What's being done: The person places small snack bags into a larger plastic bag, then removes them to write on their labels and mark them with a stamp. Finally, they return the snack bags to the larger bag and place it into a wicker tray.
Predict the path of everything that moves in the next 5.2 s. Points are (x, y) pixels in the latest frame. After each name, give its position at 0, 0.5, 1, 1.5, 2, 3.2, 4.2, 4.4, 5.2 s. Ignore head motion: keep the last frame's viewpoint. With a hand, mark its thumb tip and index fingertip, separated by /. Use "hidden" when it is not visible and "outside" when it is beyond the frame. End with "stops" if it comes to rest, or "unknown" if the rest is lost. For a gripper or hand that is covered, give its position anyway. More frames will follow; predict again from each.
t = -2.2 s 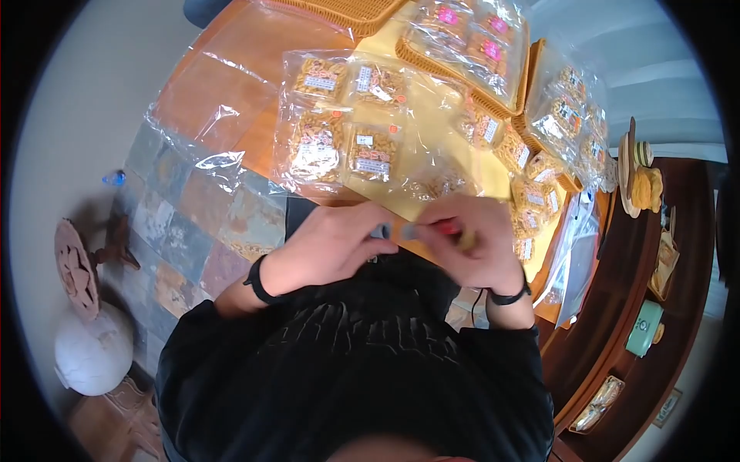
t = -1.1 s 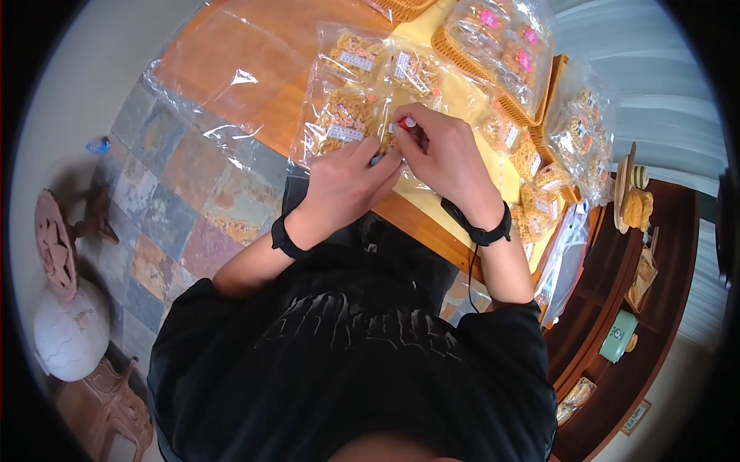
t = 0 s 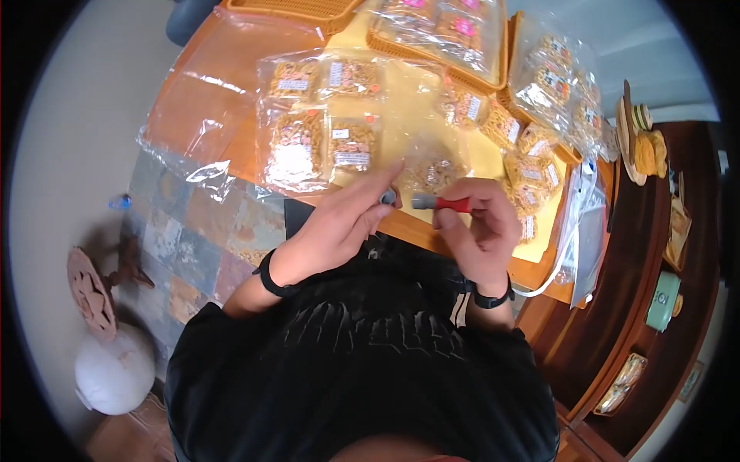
red-handled stamp: (442, 203) (469, 226) (483, 231) (600, 167) hidden hidden hidden hidden hidden
small gray stamp cap: (388, 198) (436, 217) (463, 232) hidden hidden hidden hidden hidden hidden
large clear bag filled with four snack packs: (335, 118) (335, 118) (335, 118) (335, 118) (335, 118) (337, 120) outside outside outside
large clear plastic bag: (208, 106) (208, 106) (208, 106) (208, 106) (208, 106) (208, 106) (208, 106) (208, 106) (224, 103)
left hand: (381, 211)/(399, 165) (435, 232)/(453, 193) (457, 245)/(480, 204) (312, 159)/(309, 124) (266, 132)/(246, 106) (260, 103)/(264, 104) outside (227, 44)/(238, 27) (174, 162)/(180, 173)
right hand: (438, 212)/(446, 194) (461, 236)/(467, 220) (478, 241)/(480, 226) (597, 167)/(598, 161) (596, 172)/(595, 169) (420, 87)/(419, 97) outside outside (283, 35)/(277, 18)

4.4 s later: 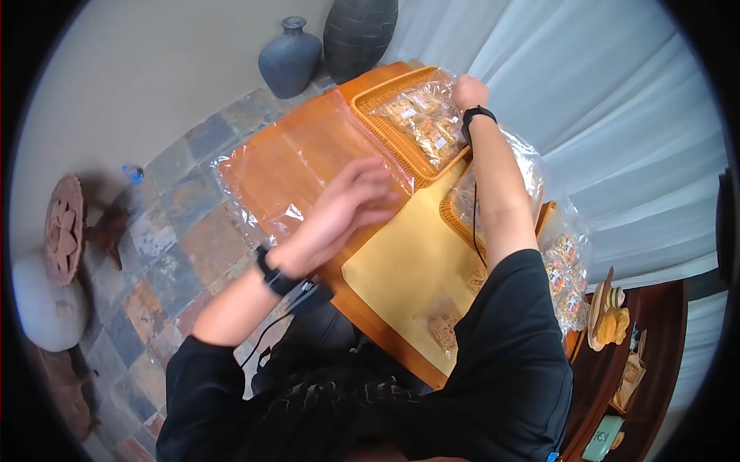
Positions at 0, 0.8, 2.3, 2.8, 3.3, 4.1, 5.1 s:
large clear plastic bag: (303, 167) (310, 191) (372, 307) (417, 309) (425, 301) (387, 257) (390, 292)
small labeled snack pack: (445, 328) (445, 328) (445, 328) (445, 328) (445, 328) (491, 327) (498, 343)
left hand: (378, 184)/(382, 164) (251, 223)/(250, 234) (356, 322)/(399, 311) (385, 294)/(389, 291) (379, 275)/(382, 267) (311, 246)/(322, 233) (362, 262)/(369, 248)
right hand: (454, 86)/(461, 85) (432, 223)/(433, 204) (531, 383)/(538, 369) (487, 360)/(505, 333) (483, 366)/(506, 342) (495, 341)/(503, 319) (510, 346)/(521, 328)

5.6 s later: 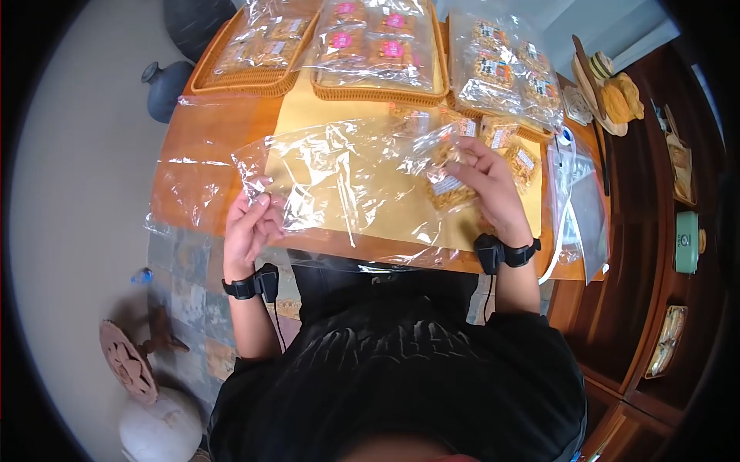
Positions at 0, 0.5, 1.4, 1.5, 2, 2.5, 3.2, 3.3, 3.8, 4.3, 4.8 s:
large clear plastic bag: (349, 194) (348, 201) (343, 199) (338, 193) (337, 194) (339, 177) (343, 179) (345, 179) (343, 183) (342, 187) (339, 194)
small labeled snack pack: (449, 177) (367, 195) (346, 194) (337, 178) (272, 179) (242, 170) (252, 174) (253, 174) (252, 175) (257, 176) (266, 170)
small labeled snack pack: (409, 120) (409, 120) (409, 120) (409, 120) (409, 120) (409, 120) (440, 110) (468, 101) (443, 149) (404, 169) (342, 190)
left hand: (260, 197)/(268, 179) (268, 195)/(274, 178) (268, 192)/(281, 171) (268, 192)/(280, 172) (271, 196)/(278, 181) (230, 191)/(248, 172) (248, 190)/(260, 175) (247, 190)/(261, 173) (247, 190)/(260, 174) (252, 191)/(265, 172) (252, 199)/(268, 177)
right hand: (453, 165)/(449, 144) (370, 174)/(370, 176) (347, 210)/(356, 191) (331, 193)/(341, 182) (299, 173)/(298, 171) (449, 103)/(442, 103) (443, 135)/(452, 103) (460, 134)/(480, 99) (436, 177)/(456, 132) (404, 189)/(415, 147) (361, 187)/(359, 183)

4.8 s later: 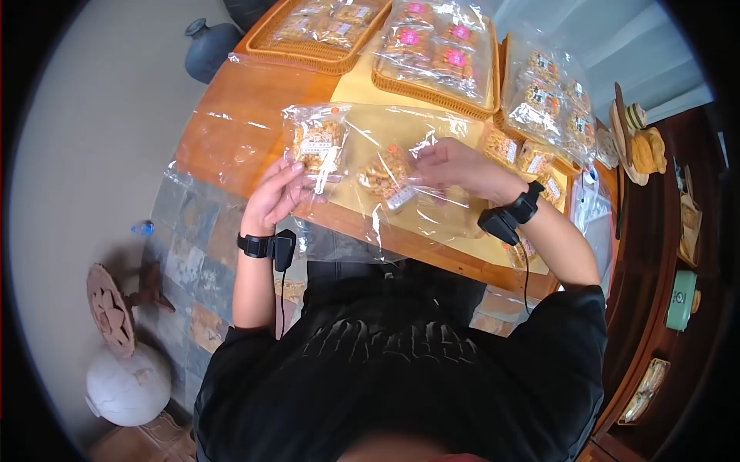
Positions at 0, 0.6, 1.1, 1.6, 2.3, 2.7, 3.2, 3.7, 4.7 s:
large clear plastic bag: (385, 181) (382, 175) (385, 175) (382, 174) (375, 176) (380, 161) (379, 157) (377, 157) (374, 161)
small labeled snack pack: (318, 141) (317, 137) (320, 136) (320, 135) (318, 134) (305, 129) (298, 124) stops
small labeled snack pack: (390, 178) (368, 181) (373, 187) (337, 202) (313, 196) (304, 194) (303, 192) (301, 192) (302, 198)
small labeled snack pack: (499, 146) (499, 146) (499, 146) (499, 146) (499, 146) (499, 146) (494, 146) (472, 144) (469, 140)
right hand: (413, 178)/(408, 174) (389, 175)/(402, 186) (391, 177)/(398, 177) (364, 195)/(370, 198) (346, 205)/(347, 207) (429, 171)/(413, 161) (498, 160)/(497, 131) (470, 155)/(473, 125) (461, 133)/(458, 124)

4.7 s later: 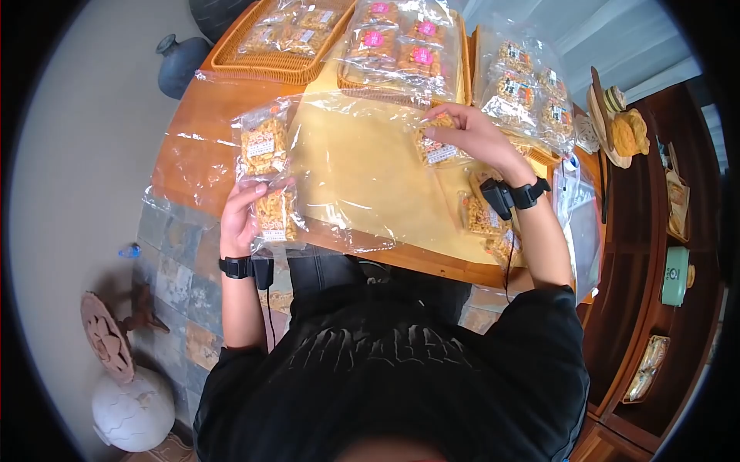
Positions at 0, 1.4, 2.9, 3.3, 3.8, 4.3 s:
large clear plastic bag: (345, 170) (352, 181) stops
small labeled snack pack: (262, 144) (287, 149) stops
small labeled snack pack: (275, 215) (294, 217) stops
small labeled snack pack: (439, 141) (358, 144) stops
small labeled snack pack: (482, 216) (482, 216) (480, 223) (473, 207) (442, 197) (438, 190)
left hand: (260, 189)/(273, 164) (281, 182)/(293, 154) (270, 179)/(285, 156) stops
right hand: (431, 134)/(428, 125) (405, 167)/(376, 143) (472, 226)/(480, 198) (459, 196)/(479, 197) (435, 185)/(423, 169) (442, 182)/(424, 156)

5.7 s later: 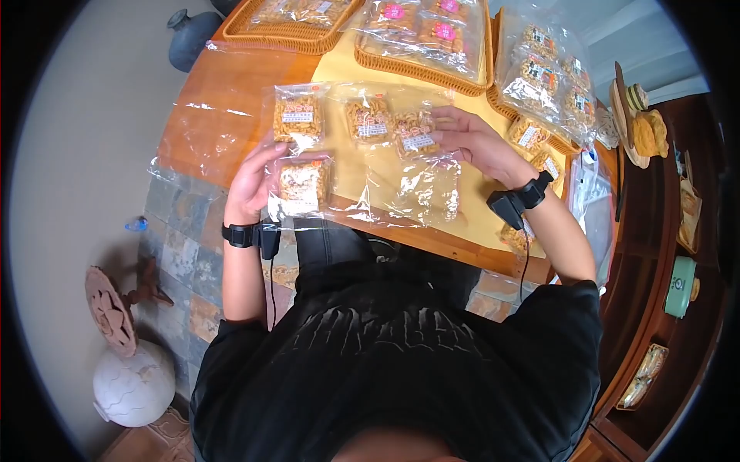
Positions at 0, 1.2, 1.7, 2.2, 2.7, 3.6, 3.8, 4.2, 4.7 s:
large clear plastic bag: (367, 156) (368, 156) (370, 157) (402, 158) (430, 157) stops
small labeled snack pack: (298, 118) (301, 119) (305, 119) (341, 117) stops
small labeled snack pack: (302, 185) (306, 186) (307, 187) (333, 182) (341, 174) stops
small labeled snack pack: (368, 118) (368, 117) (372, 117) (402, 125) stops
small labeled snack pack: (416, 132) (367, 177) (367, 177) (392, 183) stops
left hand: (284, 146)/(302, 124) (283, 148)/(302, 125) (292, 148)/(306, 124) (332, 144)/(338, 116) (304, 140)/(293, 109) (450, 191)/(458, 181) (489, 203)/(500, 193) (583, 229)/(577, 216) (582, 225)/(576, 219)
right hand: (436, 133)/(426, 118) (394, 185)/(401, 187) (465, 181)/(443, 209) (471, 213)/(468, 225) (524, 221)/(518, 230) (577, 238)/(580, 240) (576, 238)/(579, 242) (574, 244)/(579, 248) (571, 246)/(576, 250)

